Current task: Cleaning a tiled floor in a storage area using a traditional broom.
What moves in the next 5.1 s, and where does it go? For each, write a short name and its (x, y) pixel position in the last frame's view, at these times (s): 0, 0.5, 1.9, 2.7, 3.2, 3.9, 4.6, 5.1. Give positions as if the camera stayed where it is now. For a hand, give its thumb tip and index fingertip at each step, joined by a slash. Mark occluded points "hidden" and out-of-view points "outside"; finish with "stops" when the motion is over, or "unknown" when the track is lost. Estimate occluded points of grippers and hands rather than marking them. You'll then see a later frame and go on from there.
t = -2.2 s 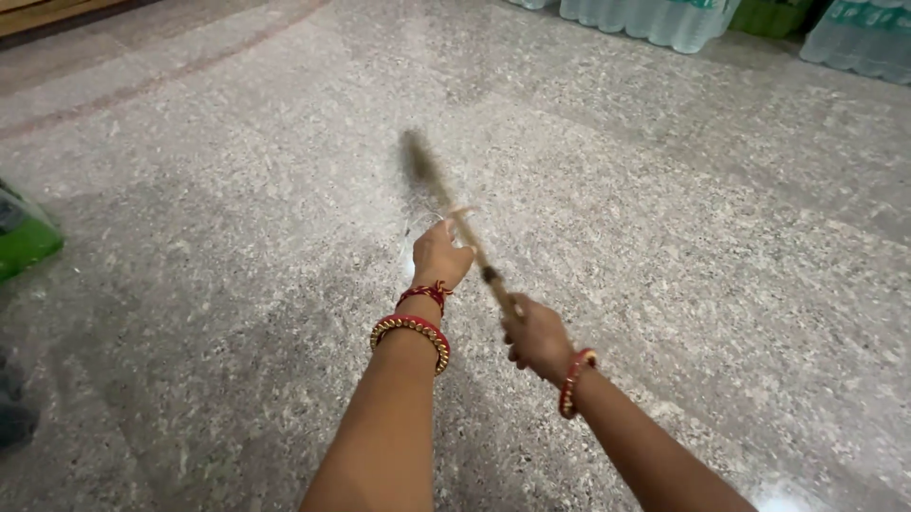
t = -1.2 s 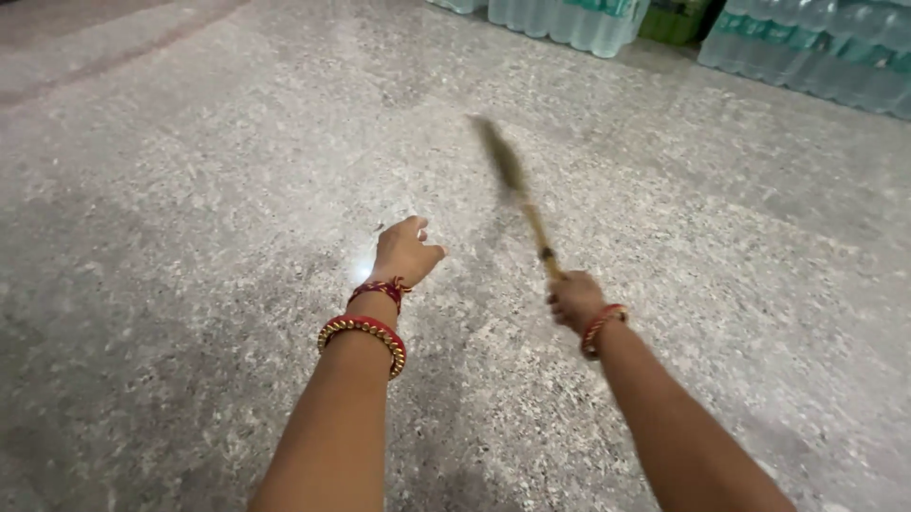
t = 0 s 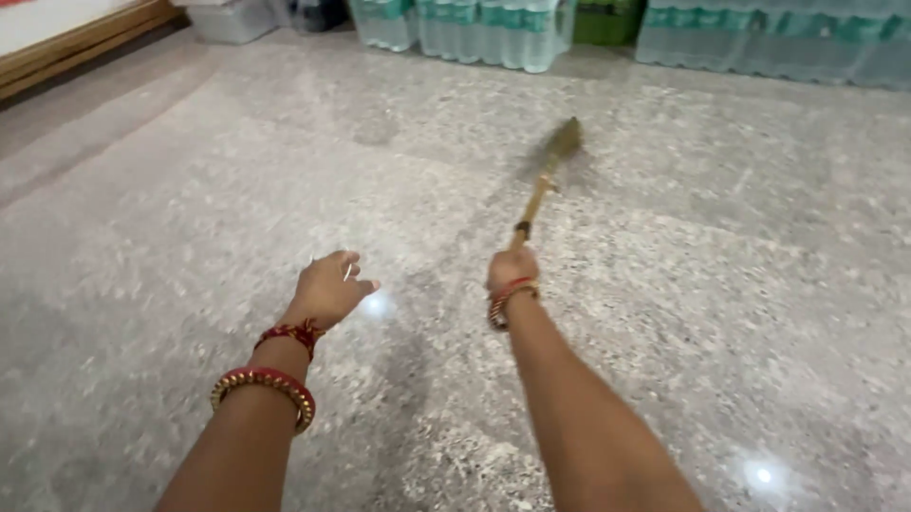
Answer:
grass broom: (545, 181) (561, 211) (611, 209) (634, 210) (536, 192) (533, 192) (490, 192) (528, 166)
thin white plastic strip: (347, 269) (422, 217) (484, 208) (458, 207) (473, 178) (496, 165) (462, 166) (455, 184)
left hand: (377, 286)/(354, 257) (447, 239)/(427, 205) (506, 231)/(489, 200) (482, 230)/(464, 198) (495, 201)/(477, 169) (519, 191)/(506, 168) (494, 197)/(485, 180) (474, 198)/(461, 176)
right hand: (511, 250)/(505, 256) (493, 282)/(495, 284) (593, 280)/(587, 290) (615, 272)/(605, 283) (564, 262)/(563, 270) (571, 264)/(571, 268) (538, 254)/(541, 263) (529, 240)/(531, 249)

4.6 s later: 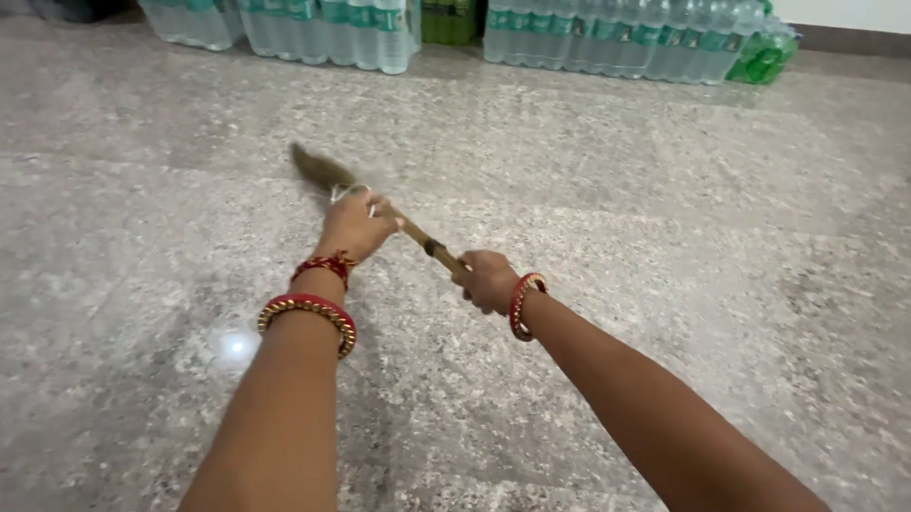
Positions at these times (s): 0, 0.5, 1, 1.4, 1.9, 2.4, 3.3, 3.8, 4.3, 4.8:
grass broom: (387, 213) (423, 178) (428, 199) (261, 220) (275, 188) (220, 208) (123, 230) (263, 197) (122, 264) (332, 147)
thin white plastic strip: (352, 191) (344, 212) (310, 223) hidden hidden hidden (41, 316) (37, 327) (83, 318) (151, 263)
left hand: (400, 222)/(381, 202) (374, 225)/(348, 201) (341, 233)/(317, 213) (321, 220)/(294, 212) (294, 224)/(267, 215) (135, 291)/(92, 277) (94, 313)/(42, 304) (93, 325)/(40, 313) (133, 318)/(89, 306) (195, 272)/(153, 254)
right hand: (456, 273)/(459, 281) (442, 259)/(445, 268) (446, 262)/(448, 272) (365, 280)/(368, 284) (336, 258)/(338, 265) (261, 286)/(265, 293) (202, 285)/(206, 306) (295, 271)/(293, 280) (228, 314)/(228, 320) (328, 210)/(328, 220)

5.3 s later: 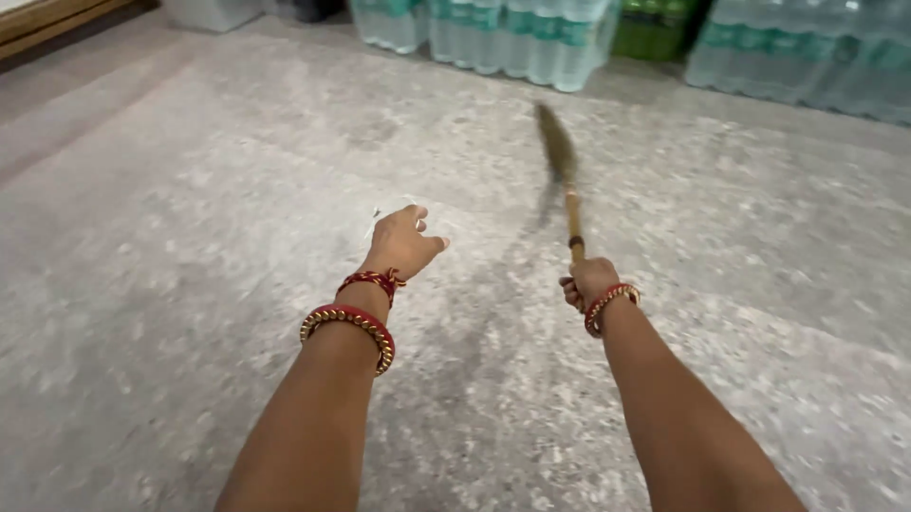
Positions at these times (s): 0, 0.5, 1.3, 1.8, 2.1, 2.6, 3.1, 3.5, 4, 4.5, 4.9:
grass broom: (569, 192) (616, 195) (702, 225) outside (813, 254) outside (895, 343) (855, 301) outside outside outside
thin white plastic strip: (377, 216) (513, 205) (616, 207) (668, 219) (674, 215) (605, 207) (637, 233) (724, 307) (743, 307) (906, 446) outside
left hand: (447, 243)/(422, 213) (569, 244)/(550, 213) (673, 259)/(654, 218) (729, 272)/(710, 236) (737, 268)/(720, 230) (676, 242)/(661, 207) (711, 274)/(700, 240) (816, 355)/(806, 317) (825, 383)/(820, 336) outside outside
right hand: (569, 266)/(566, 278) (625, 278)/(622, 282) (709, 315)/(704, 311) (867, 358)/(849, 359) (808, 349)/(800, 348) (910, 331)/(904, 340) (846, 431)/(828, 435) (822, 410)/(820, 410) outside outside outside

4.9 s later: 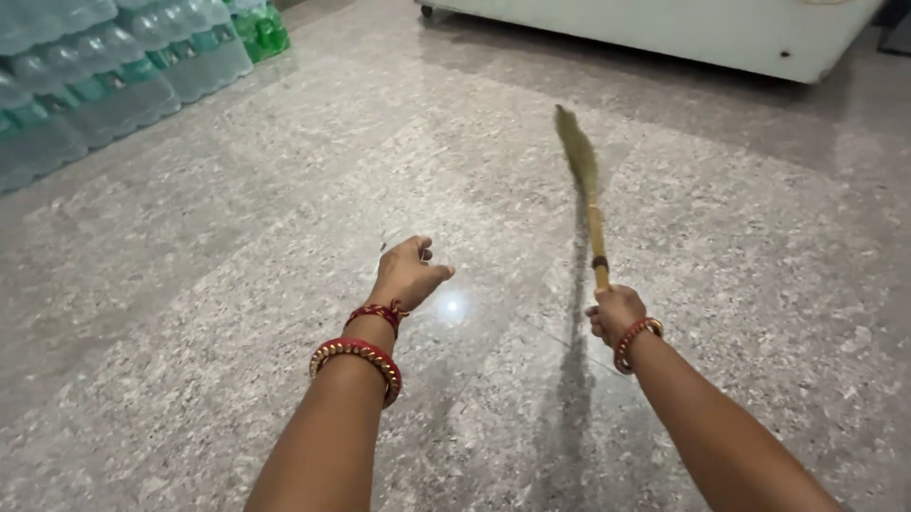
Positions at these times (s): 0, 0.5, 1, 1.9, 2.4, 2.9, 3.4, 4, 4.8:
grass broom: (594, 206) (539, 223) (633, 198) (569, 231) (724, 223) (542, 247) (760, 226) (836, 257) (734, 240)
thin white plastic strip: (383, 249) (452, 257) (459, 256) (473, 259) (444, 252) (441, 257) (466, 258) (514, 255) (495, 264)
left hand: (452, 269)/(426, 241) (518, 286)/(489, 253) (525, 291)/(496, 256) (537, 295)/(509, 257) (511, 288)/(484, 251) (504, 295)/(480, 258) (527, 300)/(502, 261) (574, 307)/(548, 265) (559, 307)/(534, 267)
right hand: (596, 285)/(591, 296) (581, 306)/(578, 295) (626, 290)/(627, 297) (627, 329)/(620, 315) (696, 310)/(688, 320) (598, 336)/(591, 335) (727, 315)/(719, 324) (808, 347)/(799, 356) (751, 338)/(752, 352)

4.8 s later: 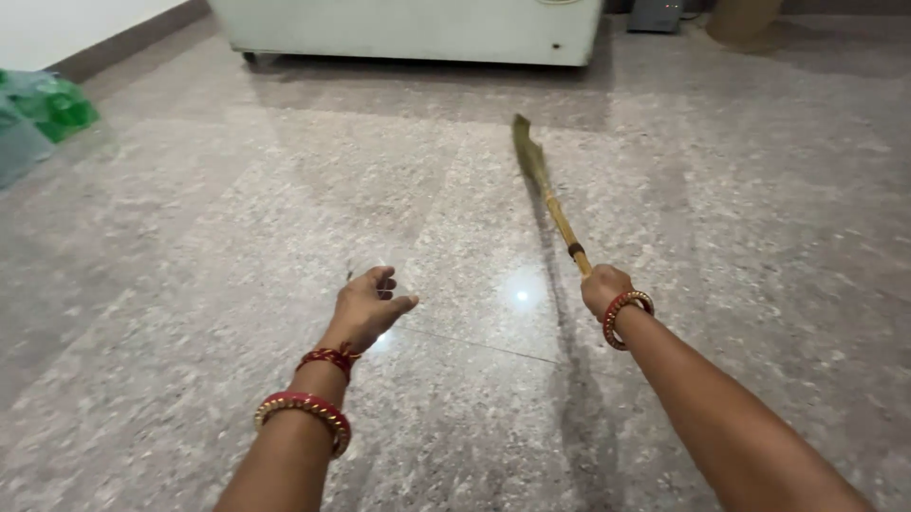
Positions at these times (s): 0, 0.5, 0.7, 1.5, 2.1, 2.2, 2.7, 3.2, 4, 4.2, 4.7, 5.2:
grass broom: (551, 202) (391, 290) (532, 211) (506, 194) (518, 206) (505, 195) (509, 211) (404, 219) (335, 168) (240, 208) (212, 193) (249, 179)
thin white plastic strip: (349, 277) (323, 277) (301, 291) (281, 281) (270, 211) (282, 204) (268, 192) (276, 186) (272, 187) (248, 220) (129, 255) (83, 281)
left hand: (415, 298)/(389, 270) (389, 303)/(362, 277) (374, 307)/(346, 281) (354, 301)/(324, 273) (349, 253)/(318, 216) (359, 246)/(329, 208) (341, 231)/(314, 198) (324, 210)/(302, 191) (305, 186)/(290, 190) (304, 198)/(285, 192) (197, 230)/(170, 221) (153, 250)/(120, 241)
right hand: (584, 277)/(591, 288) (512, 327)/(507, 327) (592, 274)/(598, 291) (556, 263)/(560, 273) (577, 276)/(580, 279) (564, 275)/(564, 277) (573, 285)/(574, 292) (496, 265)/(497, 265) (399, 220)/(413, 225) (348, 237)/(358, 238) (292, 259)/(296, 263) (295, 249)/(298, 244)

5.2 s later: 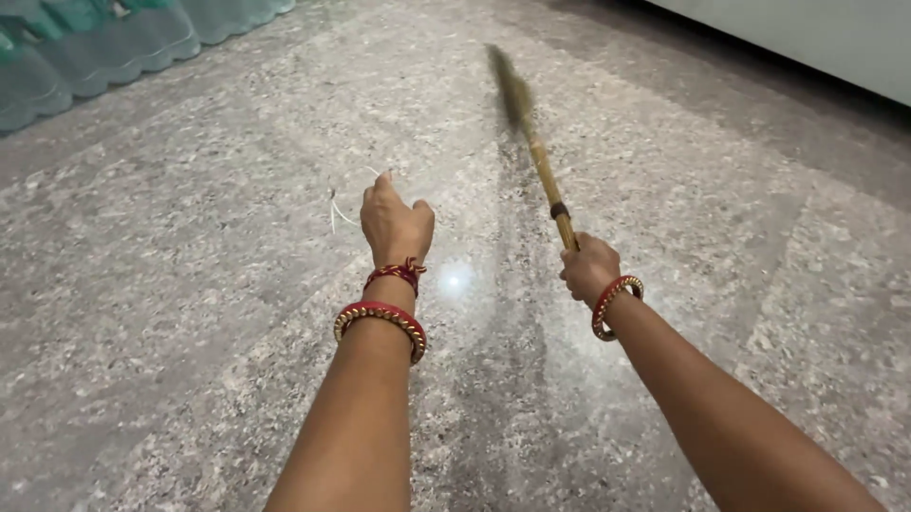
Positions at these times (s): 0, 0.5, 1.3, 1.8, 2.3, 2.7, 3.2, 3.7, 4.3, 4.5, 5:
grass broom: (535, 148) (369, 174) (786, 197) (588, 182) (471, 166) (530, 146) (829, 243) (674, 207) outside (824, 304) outside
thin white plastic strip: (337, 210) (334, 219) (440, 203) (429, 203) (400, 200) (393, 212) (493, 222) (572, 220) (682, 245) (728, 258) (774, 288)
left hand: (417, 202)/(384, 175) (409, 209)/(376, 184) (517, 213)/(486, 182) (505, 218)/(475, 188) (479, 203)/(445, 176) (469, 217)/(438, 190) (571, 235)/(543, 206) (649, 261)/(630, 225) (741, 309)/(729, 263) (784, 334)/(774, 283) (821, 376)/(810, 319)
right hand: (554, 256)/(551, 246) (453, 263)/(448, 243) (728, 263)/(717, 268) (617, 285)/(612, 276) (530, 279)/(519, 274) (560, 237)/(553, 232) (784, 312)/(780, 317) (712, 323)/(703, 318) (901, 406)/(872, 418) (878, 440)/(860, 428) outside

